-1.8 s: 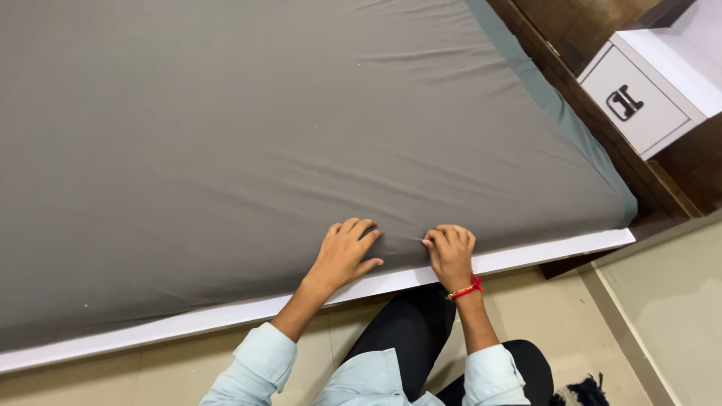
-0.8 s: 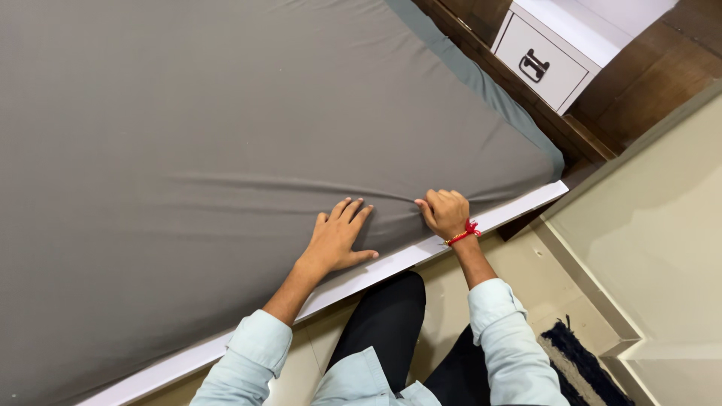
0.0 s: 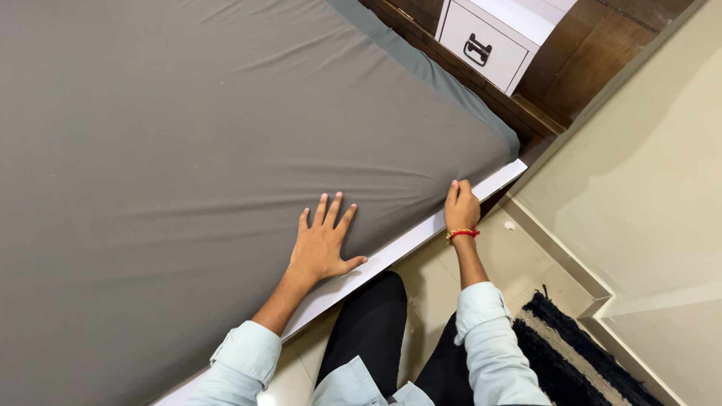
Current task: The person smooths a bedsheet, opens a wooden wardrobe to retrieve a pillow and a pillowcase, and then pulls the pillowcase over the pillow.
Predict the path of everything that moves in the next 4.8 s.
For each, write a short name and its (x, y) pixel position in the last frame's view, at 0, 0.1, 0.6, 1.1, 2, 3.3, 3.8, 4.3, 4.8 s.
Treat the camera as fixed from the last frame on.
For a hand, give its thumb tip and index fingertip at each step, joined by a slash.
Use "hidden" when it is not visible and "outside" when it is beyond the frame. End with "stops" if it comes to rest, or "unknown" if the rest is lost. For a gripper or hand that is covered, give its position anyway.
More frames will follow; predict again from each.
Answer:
grey bedsheet: (209, 169) (206, 172) (207, 171) (193, 174) (217, 150) (191, 164) (170, 174) (87, 200) outside
left hand: (366, 261)/(352, 205) (366, 262)/(352, 206) (358, 264)/(359, 208) (349, 251)/(340, 205) (391, 233)/(394, 173) (400, 235)/(401, 181) (399, 236)/(401, 185) (229, 257)/(217, 220) outside
right hand: (456, 181)/(456, 194) (456, 181)/(456, 194) (390, 197)/(402, 176) (393, 194)/(401, 172) (469, 142)/(491, 146) (480, 141)/(485, 141) (460, 150)/(484, 144) (345, 198)/(362, 172) (229, 232)/(248, 190)

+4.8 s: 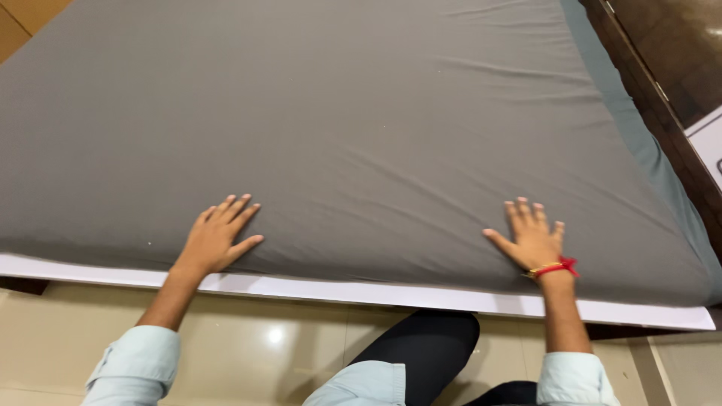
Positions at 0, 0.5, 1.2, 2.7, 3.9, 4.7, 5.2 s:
grey bedsheet: (327, 135) (316, 140) (288, 122) (211, 77) (140, 90) (110, 69) (13, 35)
left hand: (259, 239)/(254, 204) (155, 219)/(136, 198) (125, 211)/(107, 193) (130, 231)/(113, 210) outside outside outside
right hand: (484, 234)/(511, 202) (305, 265)/(308, 216) (222, 242)/(223, 195) (114, 266)/(112, 198) outside outside outside

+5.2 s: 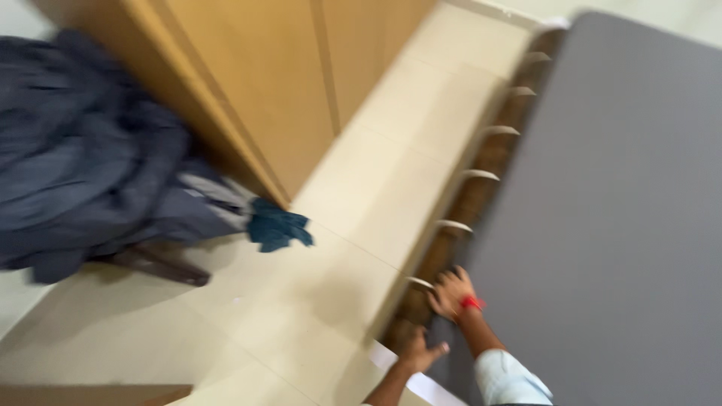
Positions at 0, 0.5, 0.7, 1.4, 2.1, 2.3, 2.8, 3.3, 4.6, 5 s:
wooden wardrobe door: (259, 79) (259, 79) (259, 79) (259, 79) (259, 79) (259, 79) (259, 79) (259, 79) outside outside
wooden wardrobe door: (355, 51) (355, 51) (355, 51) (355, 51) (355, 51) (355, 51) (355, 51) (355, 51) outside outside
left hand: (450, 347)/(423, 328) (257, 312)/(239, 310) (204, 279)/(188, 280) (114, 202)/(98, 207) (214, 64)/(212, 55) (237, 24)/(231, 13) outside outside outside outside
right hand: (429, 295)/(440, 291) (319, 316)/(341, 303) (256, 291)/(278, 276) (157, 179)/(175, 162) (213, 64)/(220, 42) (239, 24)/(244, 4) outside outside outside outside

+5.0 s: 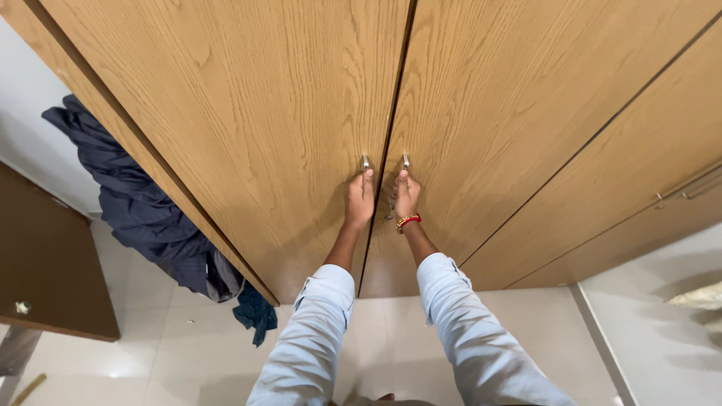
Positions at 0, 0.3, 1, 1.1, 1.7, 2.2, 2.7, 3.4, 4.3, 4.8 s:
wooden wardrobe door: (254, 130) (242, 123) (254, 121) (253, 126) (173, 164) (142, 284) stops
wooden wardrobe door: (502, 130) (498, 134) (482, 171) (486, 181) (484, 174) (515, 184) (550, 251) stops
light grey pillow with navy trim: hidden hidden (377, 179) (377, 179) (377, 179) (377, 179) (377, 179) (377, 179) (363, 211) (353, 217)
left hand: (368, 171)/(368, 189) (366, 174)/(367, 189) (360, 180)/(361, 198) (358, 187)/(360, 206) (276, 283)/(263, 281) (266, 278)/(251, 266) (269, 268)/(250, 255) (238, 263)/(228, 257) (354, 232)/(315, 226) (339, 245)/(333, 239)
right hand: (405, 172)/(399, 189) (403, 174)/(396, 191) (432, 236)/(420, 249) (438, 240)/(424, 250) (402, 261)/(424, 257) (408, 267)/(426, 260) (415, 267)/(436, 256) (405, 230)/(424, 216) (399, 257)/(407, 253) (440, 202)/(463, 216)

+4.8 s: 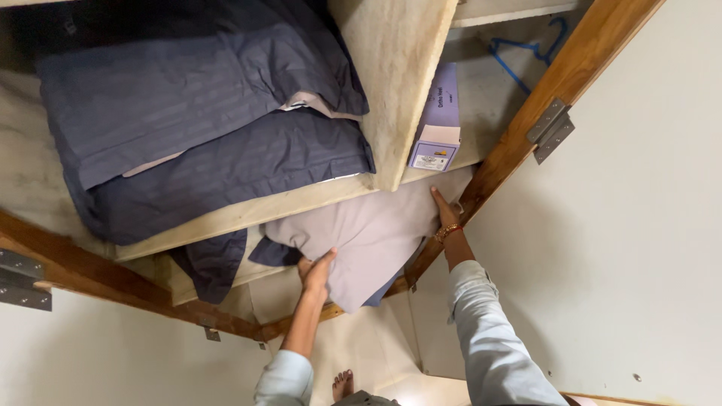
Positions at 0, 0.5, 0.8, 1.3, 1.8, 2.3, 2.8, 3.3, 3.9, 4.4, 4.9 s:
light grey pillow with navy trim: (361, 226) (356, 239) (364, 247) (383, 255) (401, 294) outside outside outside outside outside outside
left hand: (334, 251)/(325, 244) (314, 269)/(304, 260) (316, 275)/(304, 265) (335, 283)/(317, 265) (342, 300)/(323, 277) (398, 359)/(392, 327) outside outside outside outside outside
right hand: (429, 191)/(448, 200) (421, 218)/(423, 222) (429, 242)/(437, 242) (453, 267)/(461, 261) (471, 316)/(474, 309) outside outside outside outside outside outside

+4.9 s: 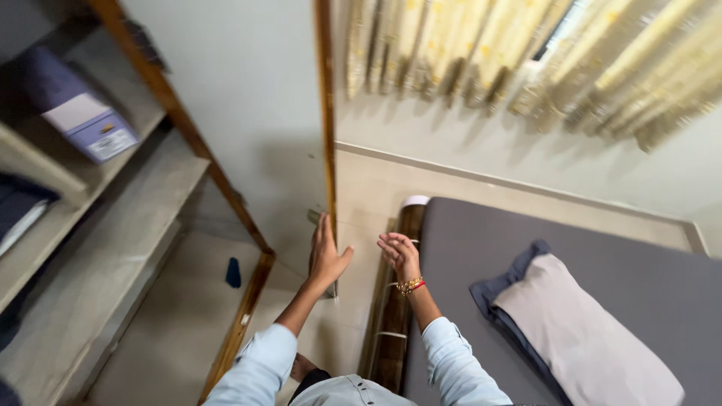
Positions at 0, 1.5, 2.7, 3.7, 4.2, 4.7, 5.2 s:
navy blue pillow: hidden outside (6, 354) outside (33, 300) (261, 283) (429, 305)
left hand: (351, 247)/(325, 215) outside outside outside outside (202, 276)/(188, 268) (377, 261)/(363, 248)
right hand: (397, 242)/(392, 236) (87, 271)/(86, 268) (71, 242)/(98, 219) (88, 242)/(116, 200) (155, 238)/(176, 229) (358, 272)/(365, 272) (501, 351)/(508, 351)

